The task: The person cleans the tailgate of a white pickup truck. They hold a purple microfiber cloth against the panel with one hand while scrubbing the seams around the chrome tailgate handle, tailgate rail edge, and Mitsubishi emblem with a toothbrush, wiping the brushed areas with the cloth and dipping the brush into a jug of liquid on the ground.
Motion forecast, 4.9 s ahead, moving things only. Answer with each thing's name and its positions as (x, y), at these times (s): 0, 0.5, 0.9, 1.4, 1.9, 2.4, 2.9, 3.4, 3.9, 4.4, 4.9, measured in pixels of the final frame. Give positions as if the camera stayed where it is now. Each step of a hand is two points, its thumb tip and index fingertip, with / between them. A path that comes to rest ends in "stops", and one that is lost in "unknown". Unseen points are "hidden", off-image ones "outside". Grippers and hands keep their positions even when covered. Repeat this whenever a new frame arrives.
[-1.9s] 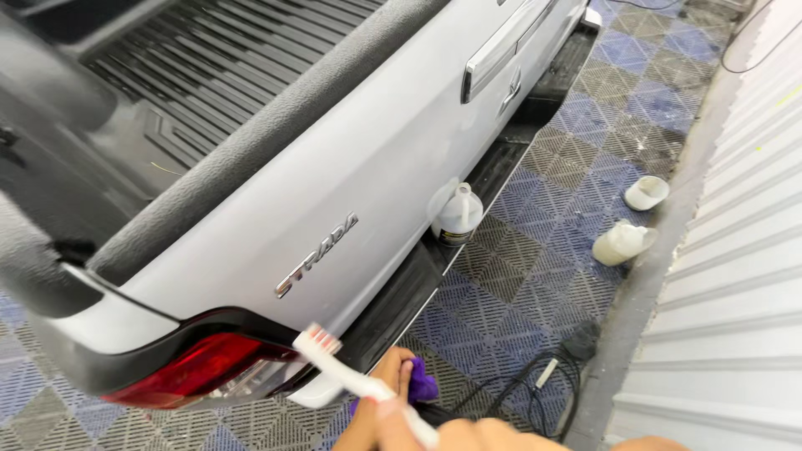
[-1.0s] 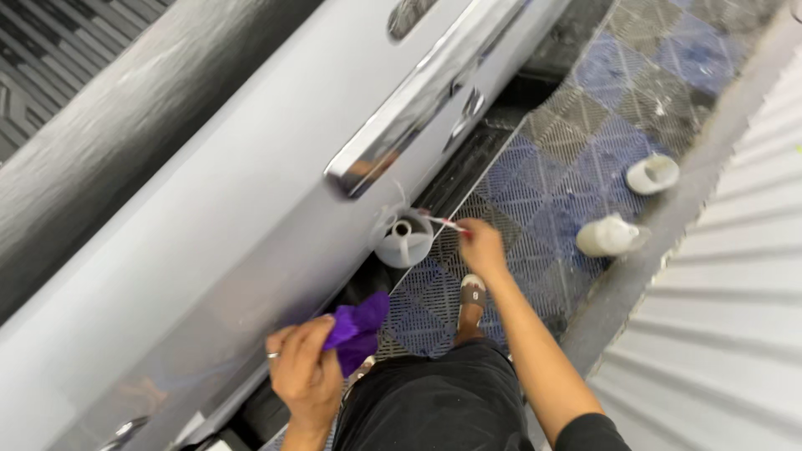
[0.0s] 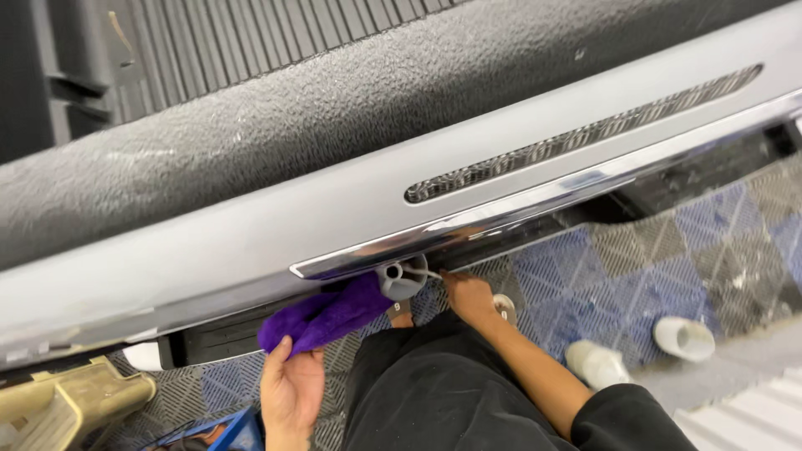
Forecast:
white and red toothbrush: (431, 274) (539, 256) (563, 165) (475, 184) (580, 146) (550, 167) (729, 102) outside outside outside (634, 112)
purple microfiber cloth: (323, 316) (340, 342) (390, 337) (333, 275) (325, 268) (388, 241) (509, 204) (566, 186) (575, 188) (574, 190) (413, 254)
left hand: (287, 341)/(285, 322) (321, 375)/(306, 367) (402, 307)/(392, 293) (381, 251)/(375, 229) (372, 230)/(373, 223) (430, 215)/(407, 205) (539, 175)/(542, 162) (585, 164)/(592, 146) (598, 167)/(602, 149) (586, 182)/(613, 150) (423, 214)/(396, 202)
right hand: (449, 283)/(442, 271) (559, 262)/(552, 249) (620, 169)/(611, 147) (516, 181)/(499, 161) (627, 150)/(613, 130) (626, 170)/(611, 151) outside/(781, 82) outside outside outside (694, 118)/(672, 104)

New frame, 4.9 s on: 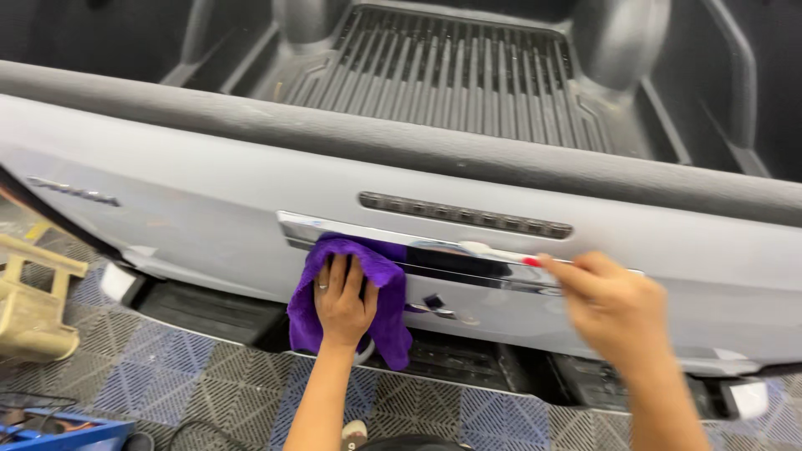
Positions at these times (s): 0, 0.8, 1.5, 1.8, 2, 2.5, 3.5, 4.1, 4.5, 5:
white and red toothbrush: (524, 259) (334, 225) (294, 220) (312, 222) (400, 244) (458, 257) (621, 284) (511, 267) (636, 288) (657, 292)
purple microfiber cloth: (351, 296) (265, 267) (264, 268) (256, 268) (258, 269) (286, 276) (360, 287) (404, 296) (402, 298) (467, 310)
left hand: (373, 273)/(358, 252) (318, 265)/(296, 241) (299, 263)/(292, 240) (288, 266)/(291, 242) (289, 267)/(293, 242) (313, 271)/(319, 255) (372, 283)/(379, 264) (417, 291)/(428, 275) (430, 300)/(447, 280) (478, 310)/(498, 294)
right hand: (562, 281)/(545, 263) (365, 241)/(343, 221) (335, 239)/(315, 218) (352, 242)/(338, 225) (429, 264)/(415, 245) (476, 267)/(464, 251) (644, 299)/(628, 280) (554, 282)/(535, 263) (652, 298)/(639, 283) (693, 301)/(671, 285)

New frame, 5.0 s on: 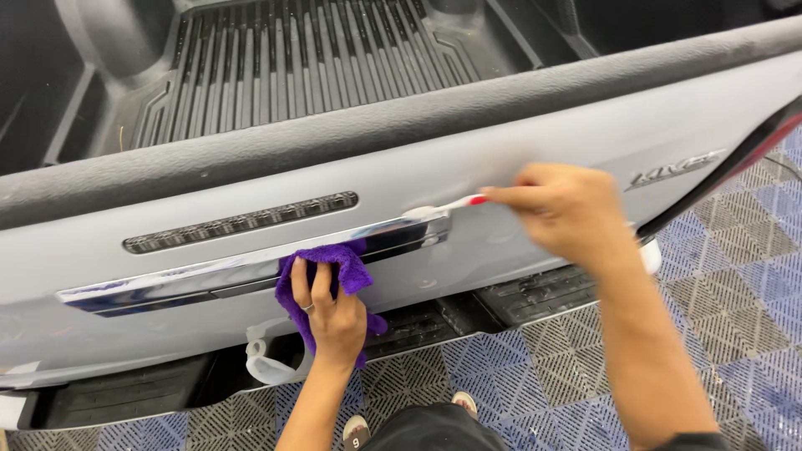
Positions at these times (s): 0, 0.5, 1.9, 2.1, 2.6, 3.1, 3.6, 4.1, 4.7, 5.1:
white and red toothbrush: (469, 202) (470, 200) (488, 193) (380, 216) (145, 254) (52, 280) (96, 277) (220, 261) (206, 265) (420, 215)
purple microfiber cloth: (326, 288) (362, 281) (336, 284) (285, 295) (95, 328) (65, 341) (65, 341) (96, 340) (159, 335) (236, 314)
left hand: (341, 282)/(350, 260) (371, 273)/(379, 247) (352, 272)/(350, 252) (300, 281)/(293, 259) (138, 305)/(113, 282) (106, 321)/(81, 298) (102, 327)/(80, 304) (135, 330)/(114, 303) (189, 318)/(177, 293) (263, 299)/(256, 273)
right hand: (501, 197)/(476, 190) (516, 195)/(489, 188) (508, 195)/(491, 184) (425, 217)/(402, 210) (184, 259)/(163, 251) (96, 281)/(72, 269) (114, 280)/(99, 267) (248, 269)/(233, 258) (254, 270)/(220, 256) (455, 216)/(432, 205)

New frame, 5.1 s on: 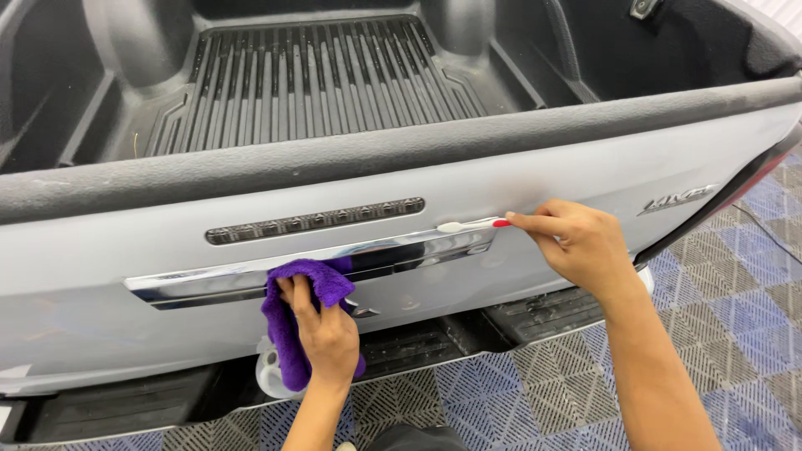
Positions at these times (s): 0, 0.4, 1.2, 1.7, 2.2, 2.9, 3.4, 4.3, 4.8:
white and red toothbrush: (494, 223) (558, 264) (295, 360) (306, 378) (337, 385) (493, 272) (465, 280) (467, 272) (473, 273)
purple microfiber cloth: (306, 311) (399, 283) outside outside outside (378, 299) (402, 285) (396, 292) (383, 298)
left hand: (329, 298)/(328, 271) (408, 293)/(415, 260) outside outside outside (394, 304)/(376, 274) (430, 275)/(426, 257) (414, 283)/(424, 268) (408, 294)/(413, 278)
right hand: (527, 225)/(507, 214) (570, 276)/(562, 264) (307, 366)/(298, 360) (323, 378)/(320, 368) (354, 398)/(351, 392) (500, 288)/(492, 284) (471, 284)/(463, 282) (474, 282)/(473, 284) (480, 284)/(482, 284)

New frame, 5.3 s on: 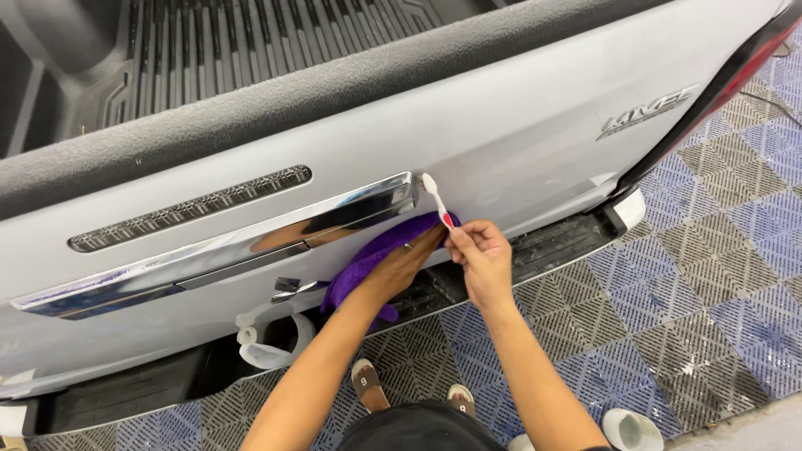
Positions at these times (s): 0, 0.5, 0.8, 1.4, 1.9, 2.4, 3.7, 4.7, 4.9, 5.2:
white and red toothbrush: (445, 215) (434, 231) (429, 233) (422, 231) (423, 229) (417, 218) (417, 234) (415, 234) (412, 229) (409, 242)
purple microfiber cloth: (376, 261) (378, 257) (360, 267) (361, 267) (359, 269) (355, 268) (361, 263) stops
left hand: (415, 253)/(441, 227) (408, 257)/(421, 231) (394, 261)/(408, 237) (393, 263)/(406, 239) (393, 264)/(406, 240) (393, 264)/(405, 240) (390, 260)/(399, 243) stops
right hand: (458, 228)/(462, 227) (442, 238)/(445, 239) (438, 238)/(441, 239) (429, 246)/(430, 246) (430, 245)/(431, 246) (426, 240)/(426, 240) (423, 244)/(425, 246) (421, 239)/(423, 241) (419, 244)/(420, 245) (417, 250)/(418, 250)

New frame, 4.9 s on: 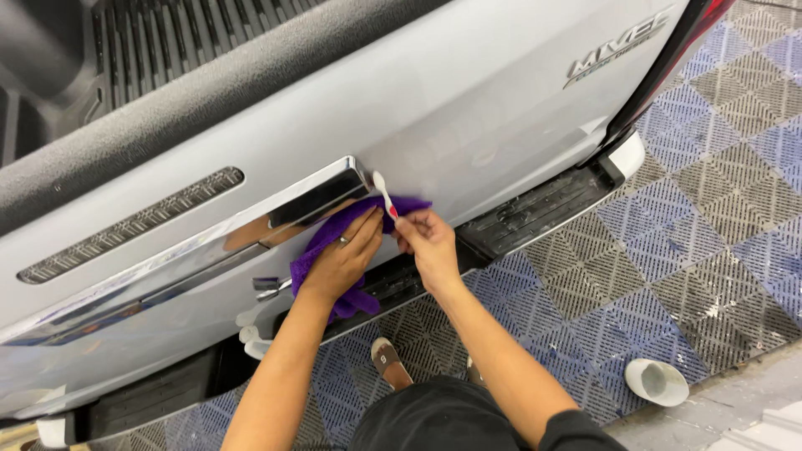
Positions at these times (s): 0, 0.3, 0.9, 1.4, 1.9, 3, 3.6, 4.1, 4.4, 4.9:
white and red toothbrush: (391, 208) (391, 221) (387, 203) (387, 203) (401, 190) (389, 208) (386, 216) (390, 217) (388, 215) (381, 177)
right hand: (400, 223)/(403, 223) (400, 228)/(402, 228) (398, 223)/(400, 224) (398, 217)/(401, 218) (409, 195)/(414, 195) (397, 225)/(400, 227) (393, 229)/(395, 231) (396, 223)/(399, 224) (396, 218)/(398, 219) (400, 196)/(405, 196)

